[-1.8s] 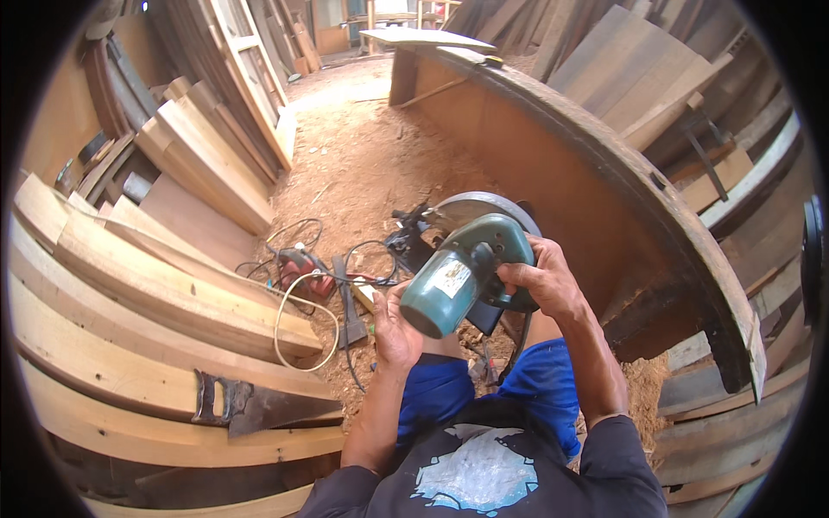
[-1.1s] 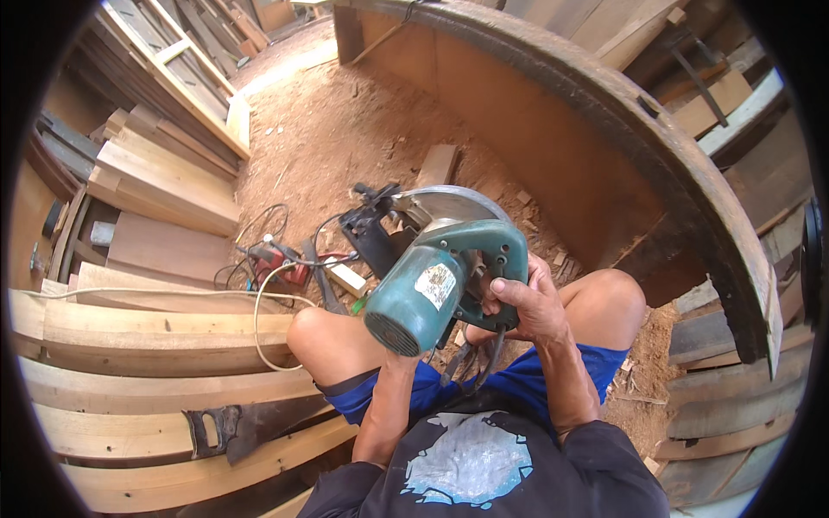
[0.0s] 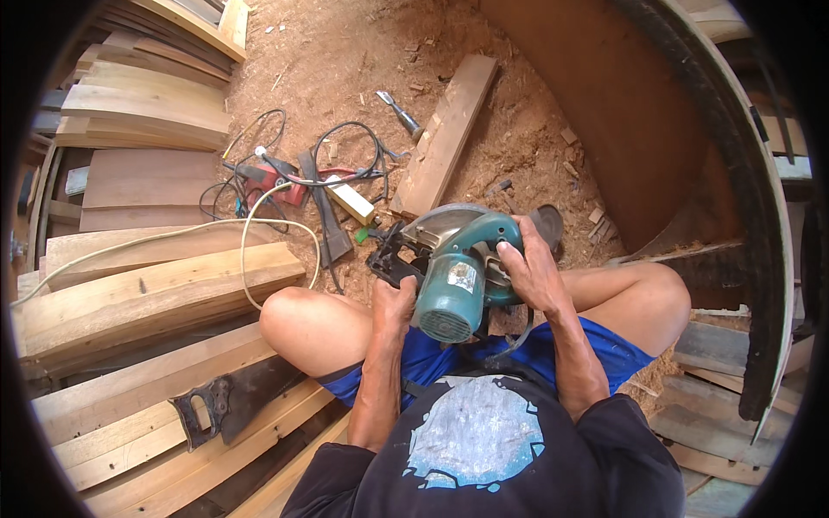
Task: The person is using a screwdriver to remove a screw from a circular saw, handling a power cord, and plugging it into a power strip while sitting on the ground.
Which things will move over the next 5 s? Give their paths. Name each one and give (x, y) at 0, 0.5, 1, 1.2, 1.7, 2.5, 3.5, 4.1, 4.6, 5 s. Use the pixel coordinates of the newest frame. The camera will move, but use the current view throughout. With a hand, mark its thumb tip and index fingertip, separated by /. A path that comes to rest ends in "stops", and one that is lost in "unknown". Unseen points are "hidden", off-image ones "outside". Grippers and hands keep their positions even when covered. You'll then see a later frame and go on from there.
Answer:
teal circular saw: (457, 268) (459, 270) (455, 270) (455, 270) (456, 270) (465, 292) (467, 299) (469, 304) stops
left hand: (409, 278)/(415, 275) (409, 279)/(410, 276) (408, 275)/(413, 270) (409, 275)/(414, 271) (409, 276)/(414, 270) (421, 282)/(425, 288) (423, 283)/(426, 277) (424, 285)/(429, 280) (426, 286)/(431, 280) (424, 285)/(430, 290)
right hand: (502, 245)/(507, 225) (514, 232)/(500, 235) (502, 252)/(503, 237) (501, 251)/(504, 237) (502, 250)/(505, 239) (534, 249)/(493, 278) (544, 268)/(503, 273) (544, 273)/(506, 281) (521, 313)/(518, 290) (524, 304)/(526, 284)

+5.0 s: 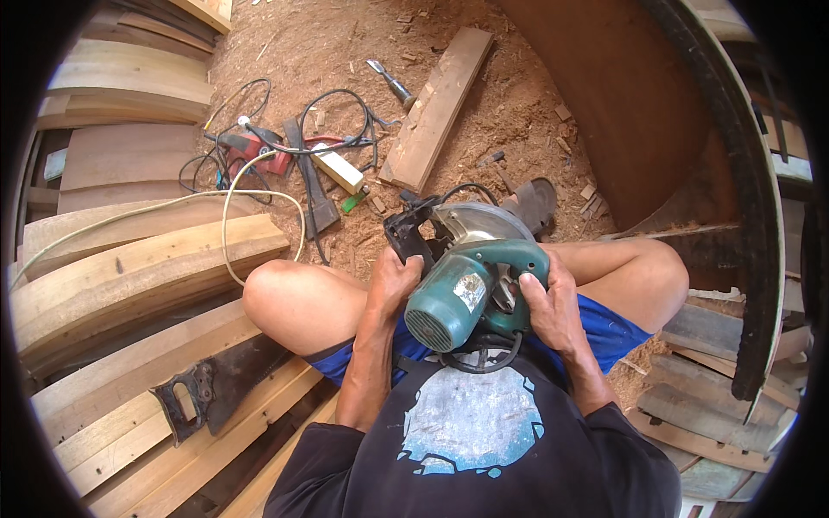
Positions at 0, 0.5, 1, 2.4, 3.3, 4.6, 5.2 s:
right hand: (525, 274)/(526, 254) (526, 274)/(515, 256) (558, 245)/(507, 272) (545, 287)/(515, 257) (570, 255)/(511, 260) (526, 287)/(520, 260) (529, 280)/(520, 263)

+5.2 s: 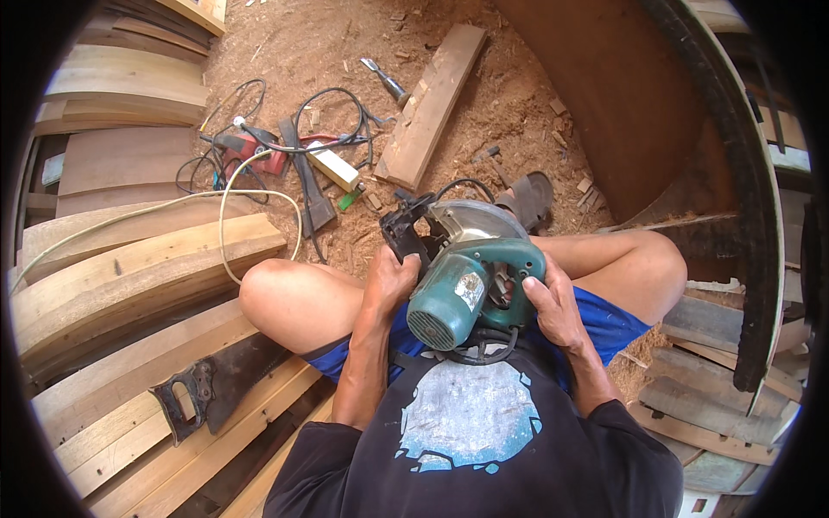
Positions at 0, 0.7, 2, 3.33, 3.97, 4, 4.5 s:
teal circular saw: (469, 272) (471, 273) (468, 274) (470, 273) (467, 274) (467, 274) (455, 253)
right hand: (525, 273)/(516, 257) (553, 251)/(504, 256) (552, 250)/(507, 259) (532, 266)/(509, 260) (551, 249)/(505, 255) (552, 251)/(505, 256) (492, 278)/(492, 261)

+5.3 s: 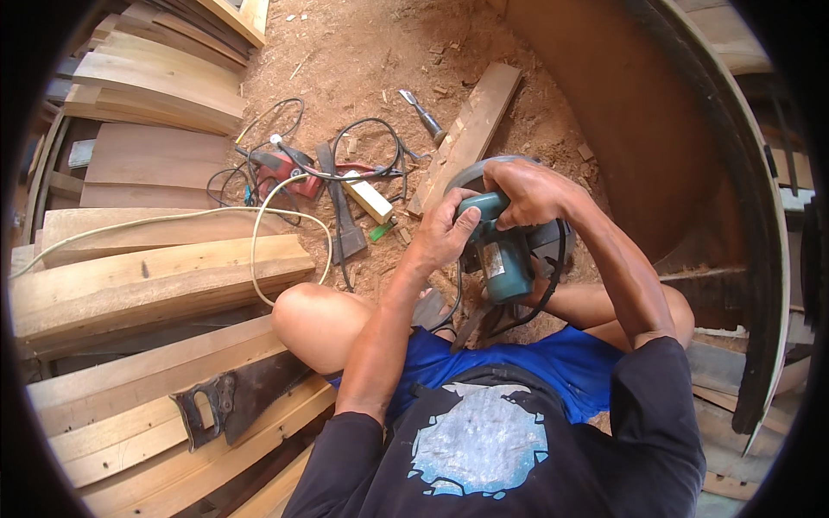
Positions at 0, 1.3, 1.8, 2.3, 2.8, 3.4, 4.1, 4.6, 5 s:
teal circular saw: (505, 236) (475, 193) (473, 196) (472, 197) (474, 196) stops
left hand: (479, 210)/(479, 199) (452, 195)/(443, 180) (450, 196)/(441, 179) (450, 196)/(439, 178) (453, 197)/(440, 179) (456, 197)/(442, 179) (457, 200)/(443, 177) stops
right hand: (505, 222)/(500, 189) (510, 166)/(510, 160) (574, 234)/(574, 233) (572, 258)/(570, 237) (565, 265)/(566, 255) (583, 234)/(585, 236) (521, 190)/(517, 183) (466, 192)/(470, 184) (459, 189)/(466, 187)

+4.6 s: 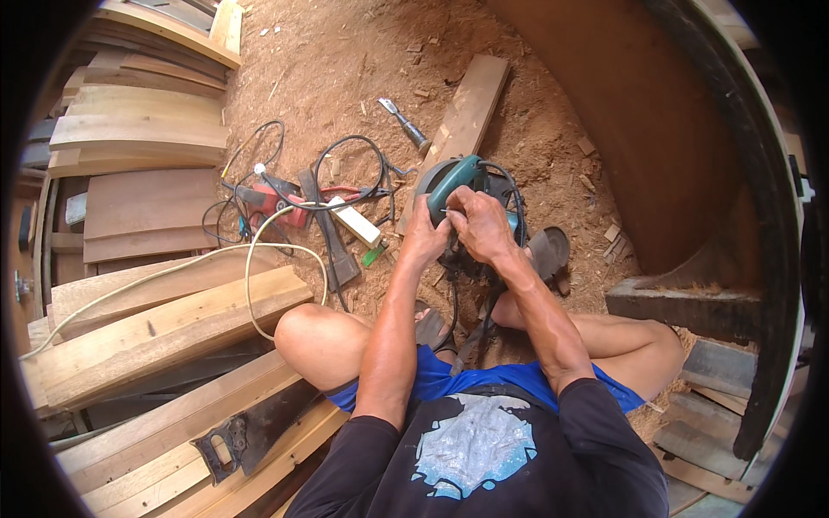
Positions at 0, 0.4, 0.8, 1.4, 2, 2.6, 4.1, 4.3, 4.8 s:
red-handled screwdriver: hidden hidden hidden hidden hidden hidden (519, 288) (532, 284) (512, 231)
left hand: (450, 217)/(434, 197) (449, 216)/(435, 196) (443, 217)/(429, 194) (443, 200)/(435, 190) (436, 202)/(430, 190) (441, 194)/(438, 188) (444, 194)/(439, 186) (441, 195)/(437, 187) (445, 206)/(439, 186)
right hand: (451, 214)/(455, 204) (444, 212)/(451, 208) (439, 212)/(448, 210) (556, 226)/(560, 227) (528, 252)/(532, 252) (627, 225)/(627, 217) (523, 317)/(523, 303) (536, 300)/(540, 289) (530, 256)/(527, 232)

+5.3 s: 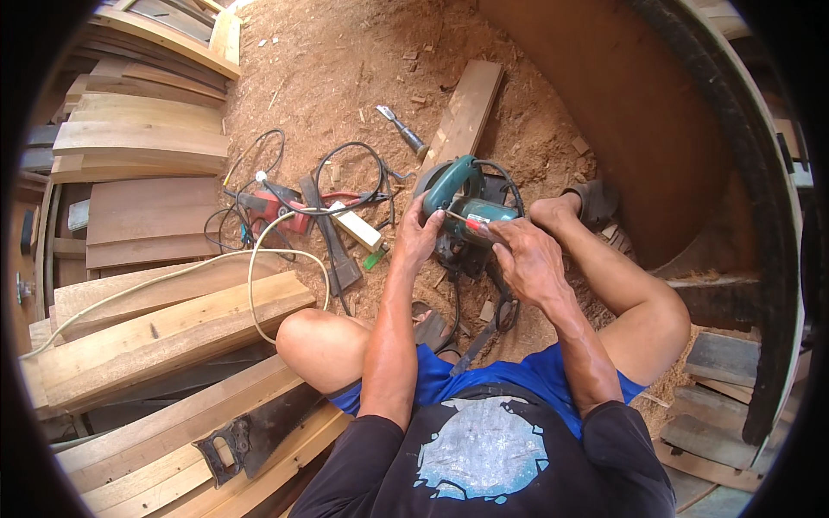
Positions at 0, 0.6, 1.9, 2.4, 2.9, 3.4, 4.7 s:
right hand: (500, 248)/(495, 226) (500, 244)/(491, 224) (502, 239)/(491, 221) stops

